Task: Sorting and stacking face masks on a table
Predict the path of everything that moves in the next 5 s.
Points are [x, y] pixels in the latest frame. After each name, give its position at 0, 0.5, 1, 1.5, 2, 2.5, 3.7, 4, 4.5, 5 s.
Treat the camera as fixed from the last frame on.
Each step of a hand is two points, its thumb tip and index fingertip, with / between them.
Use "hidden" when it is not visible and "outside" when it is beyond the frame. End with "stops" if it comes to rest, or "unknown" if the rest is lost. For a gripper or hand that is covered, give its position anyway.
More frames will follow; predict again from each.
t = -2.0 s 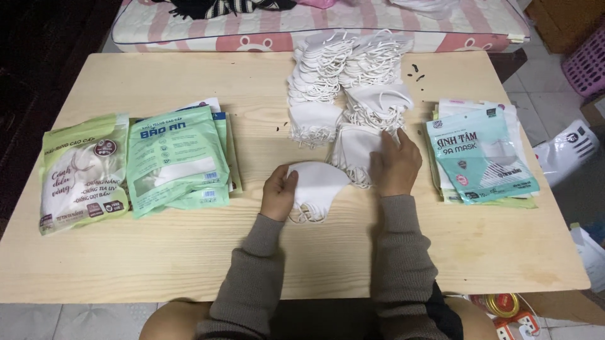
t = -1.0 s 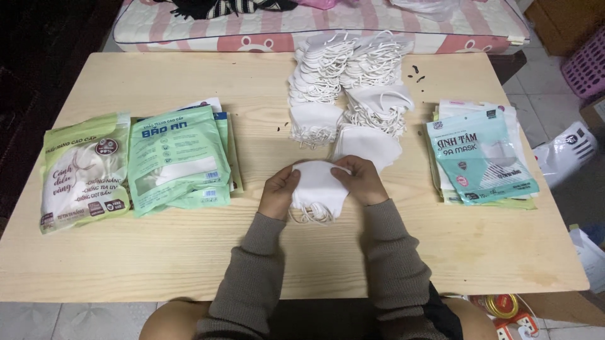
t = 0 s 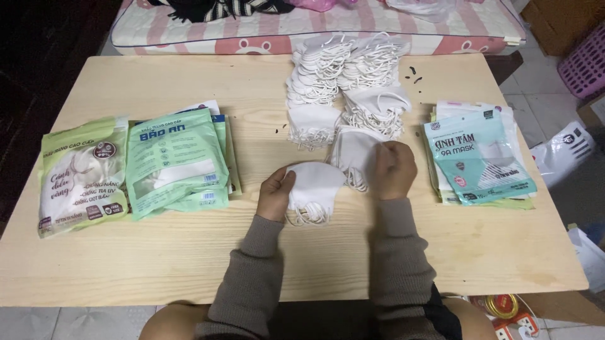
white face mask: [359, 154] [319, 186] hidden hidden hidden hidden hidden hidden hidden hidden
white face mask: hidden [366, 145] [366, 145] [358, 151] [365, 148] [319, 186] hidden hidden hidden hidden
white face mask: hidden hidden hidden hidden hidden [365, 144] [358, 151] [367, 147] [319, 184] [315, 184]
right hand: [379, 145]/[381, 147] [338, 167]/[339, 163] [332, 164]/[333, 163] [370, 161]/[384, 143] [385, 144]/[394, 142] [334, 171]/[339, 166] [373, 158]/[381, 147] [394, 141]/[399, 142] [336, 164]/[340, 160] [329, 169]/[332, 166]

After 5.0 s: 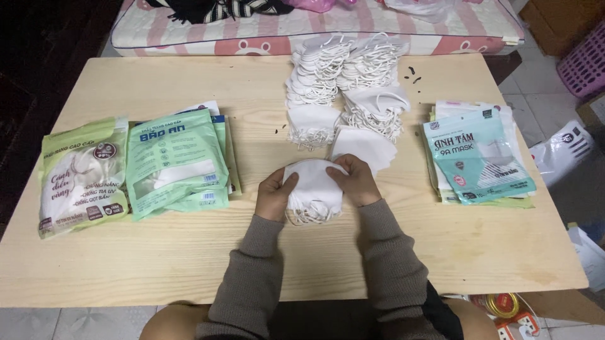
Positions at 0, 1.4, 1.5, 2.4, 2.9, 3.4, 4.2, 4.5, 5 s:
white face mask: hidden hidden hidden [360, 152] [371, 147] [320, 186] hidden hidden hidden
left hand: [297, 173]/[297, 164] [298, 182]/[302, 168] [298, 175]/[302, 169] [294, 173]/[299, 172] [292, 172]/[298, 173] [293, 171]/[302, 175] [295, 176]/[299, 173] [295, 176]/[297, 171] [292, 174]/[297, 167]
right hand: [328, 170]/[331, 167] [379, 147]/[385, 142] [379, 149]/[382, 146] [364, 158]/[394, 129] [395, 141]/[400, 139] [338, 168]/[338, 165] [357, 156]/[359, 152] [366, 163]/[384, 141] [399, 142]/[407, 140]

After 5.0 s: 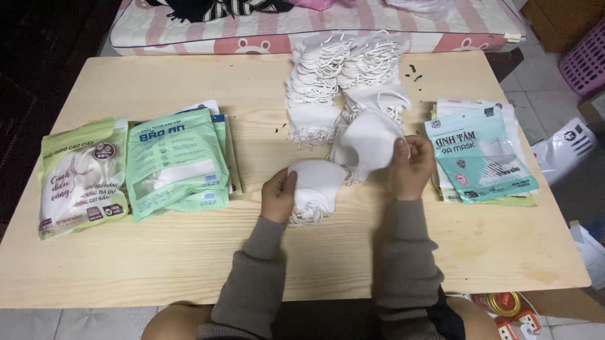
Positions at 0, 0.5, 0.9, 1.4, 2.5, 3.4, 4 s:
white face mask: [370, 142] [320, 184] [318, 186] hidden hidden hidden hidden
white face mask: hidden [361, 143] [361, 143] [355, 149] [362, 142] [320, 187] hidden
right hand: [400, 141]/[407, 139] [340, 169]/[341, 164] [335, 170]/[336, 167] [367, 155]/[380, 140] [397, 140]/[402, 140] [337, 172]/[337, 167] [365, 165]/[379, 150]

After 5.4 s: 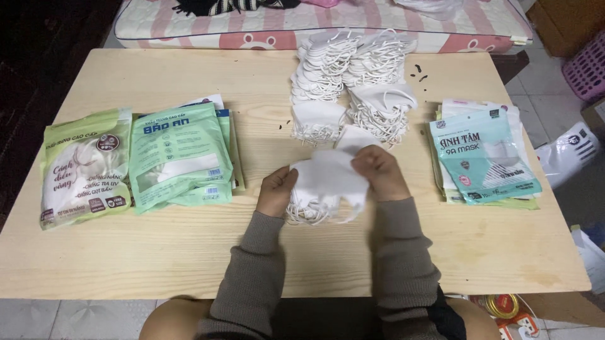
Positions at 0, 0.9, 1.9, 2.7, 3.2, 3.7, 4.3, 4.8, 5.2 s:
white face mask: [337, 177] [322, 184] hidden hidden hidden hidden hidden hidden hidden
white face mask: [357, 139] [357, 139] [355, 151] [324, 184] [321, 184] hidden hidden hidden hidden
left hand: [294, 172]/[300, 168] [297, 171]/[303, 166] [296, 170]/[302, 166] [296, 171]/[301, 166] [296, 169]/[301, 165] [300, 171]/[305, 166] [295, 169]/[302, 165] [296, 168]/[297, 154] [298, 175]/[303, 159]
right hand: [349, 160]/[353, 154] [349, 156]/[350, 152] [376, 153]/[381, 150] [342, 164]/[350, 153] [339, 164]/[345, 157] [325, 176]/[334, 162] [335, 166]/[338, 165] [363, 149]/[370, 144] [377, 152]/[383, 147]

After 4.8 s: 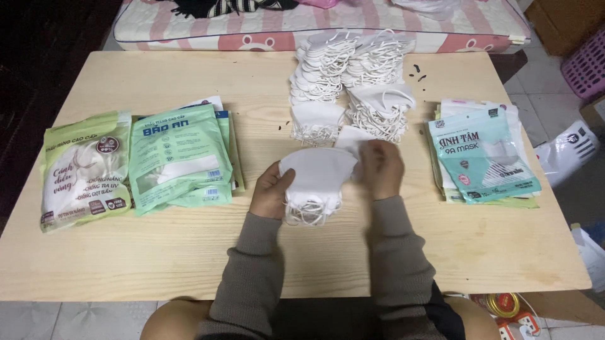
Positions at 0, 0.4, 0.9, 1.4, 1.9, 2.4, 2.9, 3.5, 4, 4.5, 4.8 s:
stack of white face masks: [316, 183] [315, 190] [310, 193] [310, 189] [317, 183] [259, 183] [224, 196] [311, 186] [309, 186] [306, 185] [312, 190]
white face mask: [353, 139] [357, 149] [351, 164] [311, 182] hidden hidden hidden hidden hidden hidden hidden
bundle of white face masks: hidden hidden hidden hidden hidden hidden [274, 208] [381, 162] [360, 164] stops
white face mask: hidden hidden hidden hidden hidden hidden hidden hidden [365, 155] [364, 151] [320, 185]
left hand: [294, 169]/[295, 154] [296, 176]/[301, 159] [294, 177]/[300, 167] [287, 165]/[298, 166] [283, 164]/[291, 159] [218, 183]/[219, 179] [195, 191]/[197, 182] [290, 169]/[295, 161] [289, 170]/[294, 163] [285, 168]/[292, 162] [288, 167]/[297, 161]
right hand: [361, 149]/[368, 144] [375, 152]/[382, 146] [375, 147]/[383, 137] [332, 166]/[336, 160] [345, 156]/[348, 152] [303, 146]/[302, 144] [256, 209]/[256, 175] [372, 162]/[386, 134] [377, 156]/[386, 133] [383, 144]/[389, 139] [335, 171]/[337, 164]

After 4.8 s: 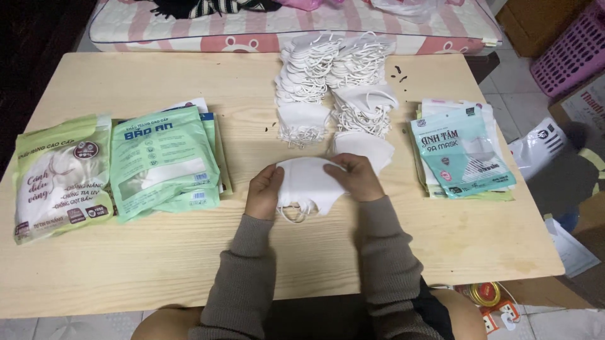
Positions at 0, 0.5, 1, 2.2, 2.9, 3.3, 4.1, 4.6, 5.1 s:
white face mask: [364, 147] [364, 147] [364, 147] [355, 152] [299, 182] hidden hidden hidden hidden
white face mask: hidden hidden hidden hidden [363, 149] [363, 149] [354, 151] [302, 182] [299, 181]
right hand: [325, 170]/[327, 163] [306, 171]/[313, 154] [303, 169]/[303, 157] [372, 152]/[382, 141] [314, 175]/[317, 171] [321, 165]/[324, 160] [377, 144]/[384, 143] [318, 170]/[322, 164] [325, 160]/[326, 155]

